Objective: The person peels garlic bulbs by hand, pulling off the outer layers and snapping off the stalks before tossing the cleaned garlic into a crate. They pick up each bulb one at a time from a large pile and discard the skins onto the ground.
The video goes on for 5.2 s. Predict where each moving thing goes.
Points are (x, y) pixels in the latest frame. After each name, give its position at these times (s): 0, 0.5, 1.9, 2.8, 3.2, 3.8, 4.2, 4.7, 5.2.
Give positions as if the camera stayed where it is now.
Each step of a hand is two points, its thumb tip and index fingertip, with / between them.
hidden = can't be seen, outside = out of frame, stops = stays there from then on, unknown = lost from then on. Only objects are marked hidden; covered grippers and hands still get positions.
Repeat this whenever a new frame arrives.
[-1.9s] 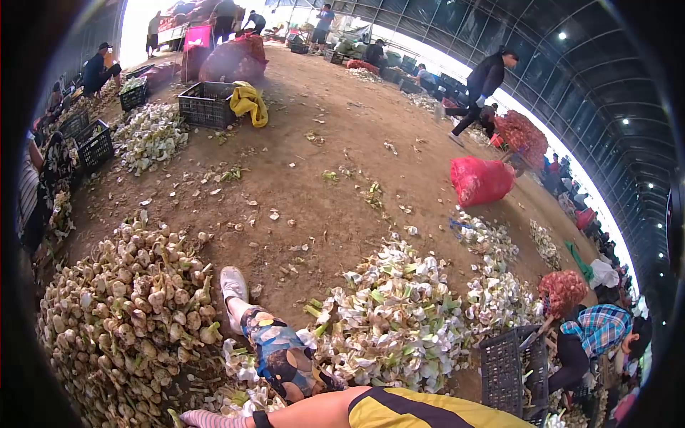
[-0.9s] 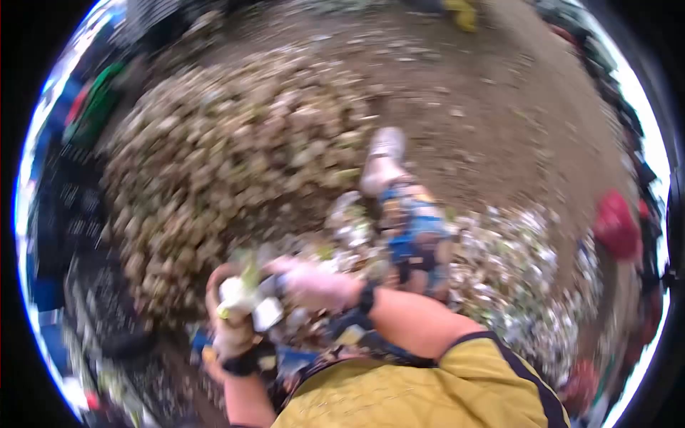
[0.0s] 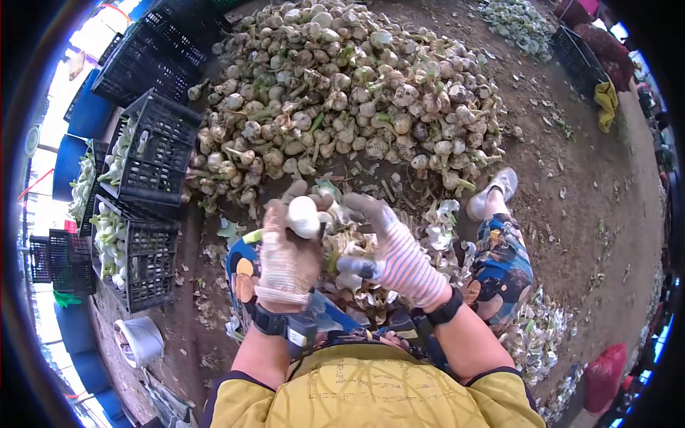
garlic bulb with stalk: (303, 217) (109, 222) hidden hidden hidden hidden hidden hidden hidden
garlic bulb with stalk: hidden hidden (380, 251) (369, 230) (358, 261) (188, 223) hidden hidden hidden
garlic bulb with stalk: hidden hidden hidden hidden hidden hidden hidden (402, 129) (417, 241)
left hand: (275, 202)/(303, 190) (107, 234)/(117, 209) (374, 265)/(390, 220) (395, 261)/(363, 195) (355, 246)/(386, 222) (167, 223)/(180, 210) (321, 109)/(324, 99) (410, 129)/(403, 116) (418, 254)/(427, 215)
right hand: (346, 250)/(350, 210) (372, 266)/(362, 255) (404, 230)/(389, 219) (393, 251)/(378, 241) (425, 224)/(412, 211) (385, 270)/(372, 243) (401, 263)/(386, 228) (442, 233)/(440, 214) (437, 224)/(415, 214)

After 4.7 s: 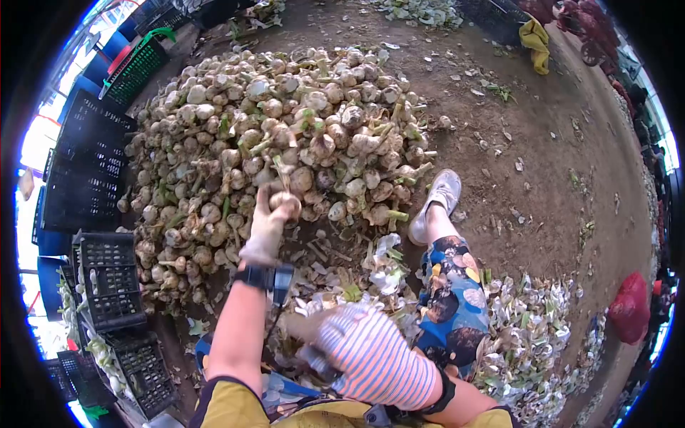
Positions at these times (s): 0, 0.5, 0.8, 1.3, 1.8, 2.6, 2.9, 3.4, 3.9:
garlic bulb with stalk: (285, 203) (282, 375) (289, 382) (291, 379) (270, 380) (269, 369) (272, 352) (267, 369) (265, 358)
left hand: (292, 201)/(282, 187) (301, 374)/(271, 362) (304, 379)/(278, 371) (299, 376)/(279, 366) (295, 393)/(261, 354) (252, 381)/(260, 326) (257, 359)/(269, 316) (306, 389)/(264, 346) (282, 361)/(250, 329)
right hand: (313, 355)/(308, 333) (286, 366)/(274, 348) (293, 373)/(284, 359) (292, 364)/(286, 358) (286, 376)/(285, 359) (301, 360)/(286, 333) (302, 348)/(286, 336) (289, 372)/(278, 339) (291, 346)/(280, 330)

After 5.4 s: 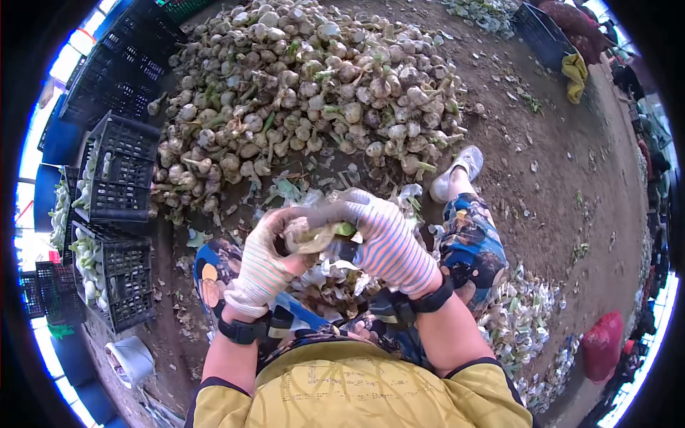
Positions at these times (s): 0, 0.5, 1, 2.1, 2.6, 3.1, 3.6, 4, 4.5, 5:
garlic bulb with stalk: (307, 235) (323, 268) (311, 242) (258, 212) (262, 209) (79, 253) hidden hidden hidden hidden
garlic bulb with stalk: hidden hidden hidden hidden hidden hidden hidden (332, 181) (338, 246) (292, 240)
left hand: (315, 251)/(304, 216) (334, 285)/(342, 244) (327, 268)/(321, 211) (234, 203)/(264, 185) (232, 208)/(255, 195) (83, 250)/(86, 235) (332, 117)/(327, 104) (326, 187)/(345, 155) (339, 258)/(337, 213) (258, 211)/(297, 204)
right hand: (326, 252)/(315, 214) (394, 189)/(383, 179) (322, 256)/(325, 247) (331, 231)/(327, 213) (358, 196)/(346, 187) (330, 231)/(344, 226) (368, 232)/(361, 200) (348, 219)/(361, 194) (361, 230)/(338, 214) (338, 240)/(319, 211)

